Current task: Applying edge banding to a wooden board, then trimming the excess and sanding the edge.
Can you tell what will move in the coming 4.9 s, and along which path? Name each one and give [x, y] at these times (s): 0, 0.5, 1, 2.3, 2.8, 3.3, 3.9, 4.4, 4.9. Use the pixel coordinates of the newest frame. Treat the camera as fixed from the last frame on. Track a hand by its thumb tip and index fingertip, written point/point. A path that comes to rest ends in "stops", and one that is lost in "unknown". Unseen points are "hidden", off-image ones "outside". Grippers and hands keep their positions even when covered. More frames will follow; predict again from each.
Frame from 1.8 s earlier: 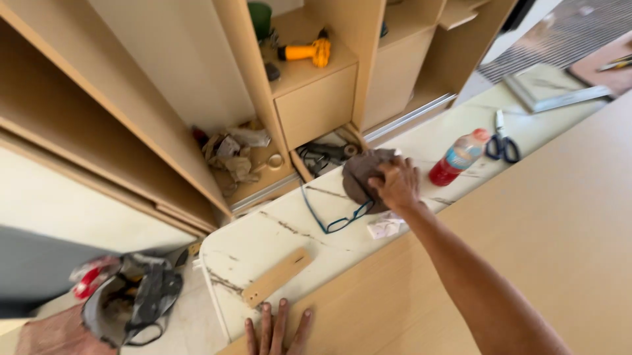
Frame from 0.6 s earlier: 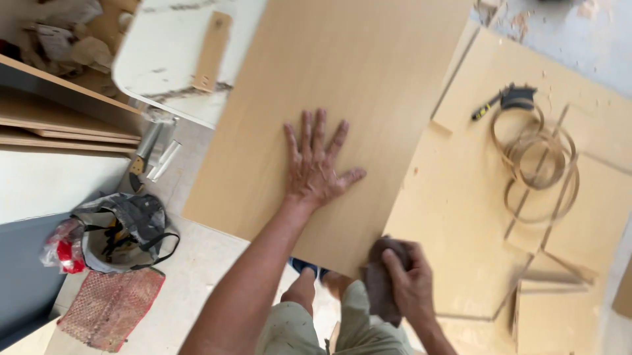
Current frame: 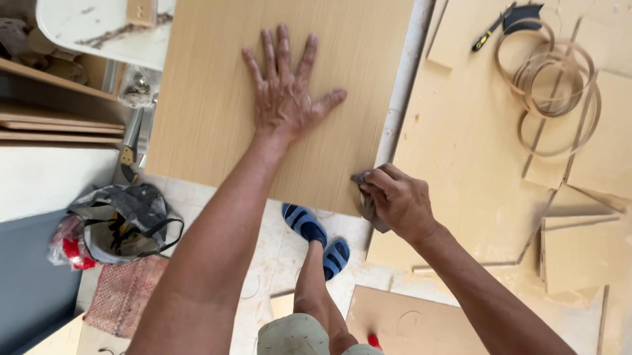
dark brown cloth with white lining: [369, 203] [375, 314] [361, 222] [372, 119] [383, 84] [381, 140] [401, 159] [363, 126] [377, 77]
left hand: [342, 94]/[310, 33] [341, 109]/[311, 51] [345, 159]/[340, 103] [340, 122]/[324, 66] [336, 125]/[321, 69] [383, 144]/[376, 145] [372, 89]/[361, 46] [382, 46]/[368, 10] outside
right hand: [365, 183]/[367, 180] [367, 286]/[371, 281] [362, 186]/[365, 179] [379, 100]/[377, 100] [391, 61]/[387, 56] [398, 141]/[402, 117] [416, 127]/[400, 135] [379, 98]/[379, 90] [388, 62]/[388, 70]

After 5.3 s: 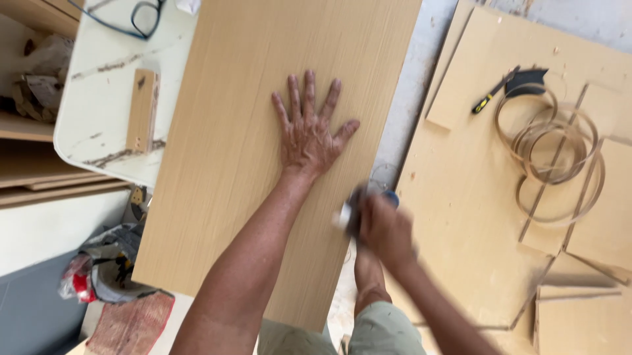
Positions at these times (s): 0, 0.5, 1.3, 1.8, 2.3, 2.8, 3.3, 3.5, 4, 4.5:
dark brown cloth with white lining: [354, 213] [372, 145] [382, 98] [384, 86] [380, 117] outside [408, 13] [403, 39] outside outside
left hand: [356, 121]/[337, 78] [353, 124]/[336, 77] [394, 4]/outside [390, 2]/outside outside [388, 1]/outside outside outside [385, 3]/outside outside
right hand: [364, 207]/[367, 210] [383, 136]/[381, 141] [396, 75]/[395, 87] [398, 36]/[388, 60] [391, 62]/[386, 79] outside outside [402, 3]/[401, 18] outside outside

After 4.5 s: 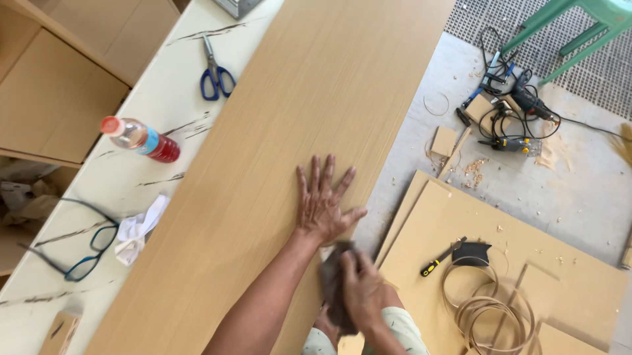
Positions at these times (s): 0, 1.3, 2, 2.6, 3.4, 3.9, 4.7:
dark brown cloth with white lining: [337, 284] [403, 120] [376, 238] [456, 154] [438, 141] [391, 180] [403, 126]
left hand: [366, 213]/[353, 167] [368, 126]/[360, 94] [362, 133]/[352, 99] [363, 130]/[349, 98] [376, 147]/[358, 105] [418, 94]/[409, 56] [404, 73]/[403, 53]
right hand: [354, 251]/[354, 248] [413, 96]/[410, 109] [379, 214]/[379, 216] [488, 142]/[473, 139] [448, 123]/[434, 118] [402, 159]/[400, 159] [413, 107]/[420, 119]

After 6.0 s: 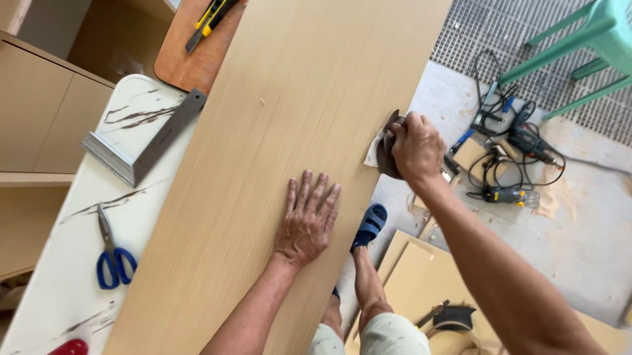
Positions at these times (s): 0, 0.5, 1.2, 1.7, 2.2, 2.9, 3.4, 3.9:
dark brown cloth with white lining: [386, 148] [357, 220] [363, 203] [331, 317] [339, 277] [357, 233] [370, 161] [379, 103]
left hand: [332, 212]/[334, 184] [329, 212]/[329, 185] [324, 212]/[324, 185] [336, 219]/[333, 176] [347, 202]/[352, 154] [344, 208]/[346, 170] unknown
right hand: [393, 134]/[400, 139] [365, 200]/[366, 190] [351, 206]/[358, 208] [334, 291]/[336, 283] [348, 256]/[354, 247] [354, 221]/[358, 217] unknown

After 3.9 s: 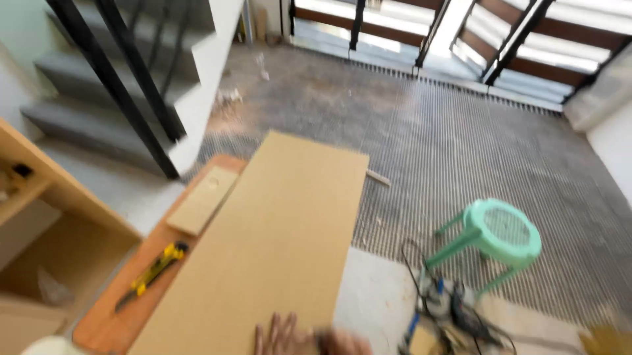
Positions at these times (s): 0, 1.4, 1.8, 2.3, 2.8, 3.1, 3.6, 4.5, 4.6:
dark brown cloth with white lining: [323, 342] [318, 315] [340, 261] [335, 277] [338, 301] [330, 334] outside [332, 309] [322, 337]
left hand: [299, 339]/[307, 326] [304, 304]/[321, 273] [326, 304]/[332, 255] [317, 317]/[325, 254] [307, 304]/[309, 250] [304, 300]/[300, 253] [311, 300]/[301, 261] stops
right hand: [333, 343]/[336, 344] [327, 311]/[329, 311] [342, 246]/[343, 247] [333, 256]/[334, 258] [340, 285]/[339, 279] [333, 318]/[332, 311] outside [332, 295]/[330, 300] [327, 328]/[323, 325]

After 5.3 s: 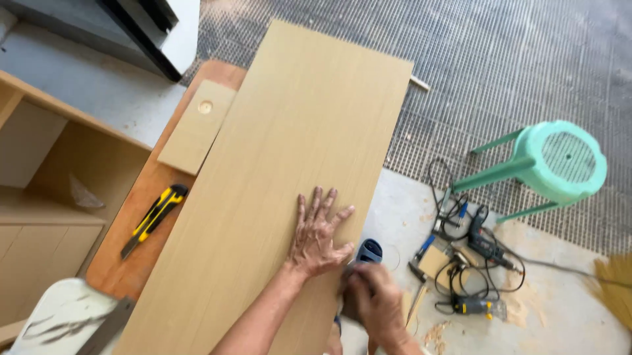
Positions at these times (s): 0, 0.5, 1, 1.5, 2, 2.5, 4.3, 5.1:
dark brown cloth with white lining: [353, 294] [367, 122] [380, 53] [371, 79] [373, 67] [382, 50] hidden [253, 173]
small wooden panel with round recess: [197, 126] [197, 126] [197, 126] [197, 126] [197, 126] [197, 126] [197, 126] [224, 72]
left hand: [349, 246]/[352, 208] [351, 127]/[343, 101] [353, 120]/[345, 90] [354, 114]/[345, 84] [355, 111]/[345, 80] [353, 109]/[344, 79] [104, 221]/[85, 214] [215, 92]/[214, 98]
right hand: [360, 274]/[359, 262] [370, 129]/[371, 126] [375, 82]/[373, 78] [376, 106]/[364, 98] [376, 98]/[365, 88] [382, 77]/[380, 78] unknown

